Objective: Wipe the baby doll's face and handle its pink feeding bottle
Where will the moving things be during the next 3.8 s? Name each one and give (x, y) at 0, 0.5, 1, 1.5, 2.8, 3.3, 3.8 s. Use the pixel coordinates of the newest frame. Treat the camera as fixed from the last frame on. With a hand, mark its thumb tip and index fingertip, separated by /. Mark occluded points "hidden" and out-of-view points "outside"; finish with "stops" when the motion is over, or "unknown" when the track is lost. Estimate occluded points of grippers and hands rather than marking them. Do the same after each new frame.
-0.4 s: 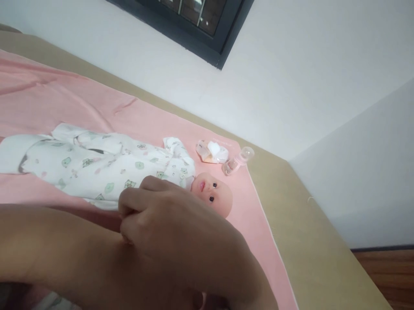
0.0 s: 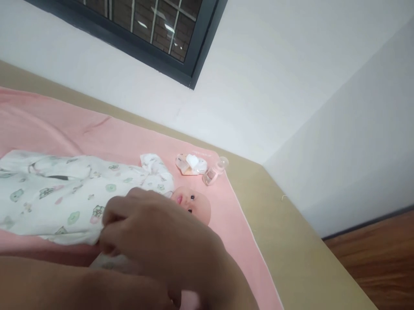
pink feeding bottle: (212, 175) (212, 175) (212, 173) (203, 155) (119, 141) (116, 143) (114, 146)
clear bottle cap: (222, 164) (222, 164) (223, 162) (225, 143) (217, 169) (215, 177) hidden
right hand: (118, 234)/(118, 247) (214, 162)/(224, 149) (216, 167)/(229, 151) (208, 147)/(227, 125) (212, 170)/(219, 165) (211, 176)/(218, 171) (220, 172)/(222, 170)

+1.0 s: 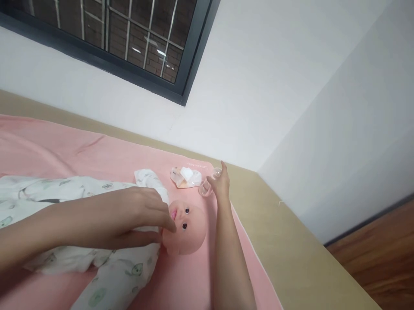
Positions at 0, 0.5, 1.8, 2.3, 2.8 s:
pink feeding bottle: (208, 184) (196, 169) (114, 159) (111, 162) (109, 165)
clear bottle cap: (217, 173) (215, 156) (212, 180) (211, 188) hidden
left hand: (162, 233)/(171, 238) (167, 184)/(173, 171) (114, 158)/(117, 152) unknown
right hand: (211, 178)/(222, 162) (200, 160)/(216, 139) (207, 182)/(214, 176) (207, 188)/(214, 182) (215, 183)/(217, 181)

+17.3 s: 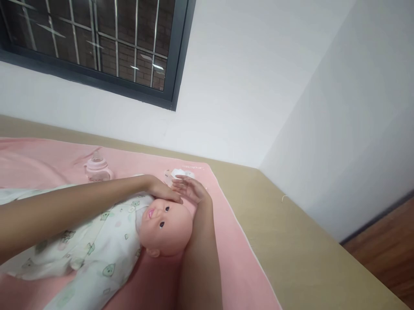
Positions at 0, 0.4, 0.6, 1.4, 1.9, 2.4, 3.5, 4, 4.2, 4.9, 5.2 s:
white wipe: (179, 173) (179, 173) (179, 173) (179, 173) (155, 178) (139, 209) (140, 203) (143, 201) (146, 201) (146, 200) (146, 208)
left hand: (185, 205)/(177, 217) (187, 202)/(178, 214) (183, 194)/(177, 202) (164, 177)/(165, 166) (163, 184)/(157, 184) (149, 212)/(141, 214) (147, 207)/(146, 210) (151, 203)/(152, 205) (153, 203)/(154, 204) (157, 203)/(156, 204) (156, 211)/(157, 213)
right hand: (183, 180)/(177, 178) (188, 182)/(184, 181) (186, 181)/(182, 181) (191, 172)/(185, 172) (179, 170)/(168, 173) (180, 180)/(173, 181) (177, 184)/(170, 187) (174, 185)/(169, 191) stops

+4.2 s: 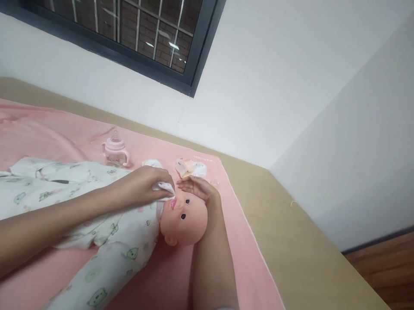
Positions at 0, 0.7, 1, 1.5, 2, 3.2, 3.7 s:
left hand: (173, 193)/(172, 194) (178, 194)/(175, 194) (176, 203)/(176, 204) (176, 196)/(177, 198) (170, 198)/(166, 201) (172, 191)/(172, 193) (178, 200)/(176, 201)

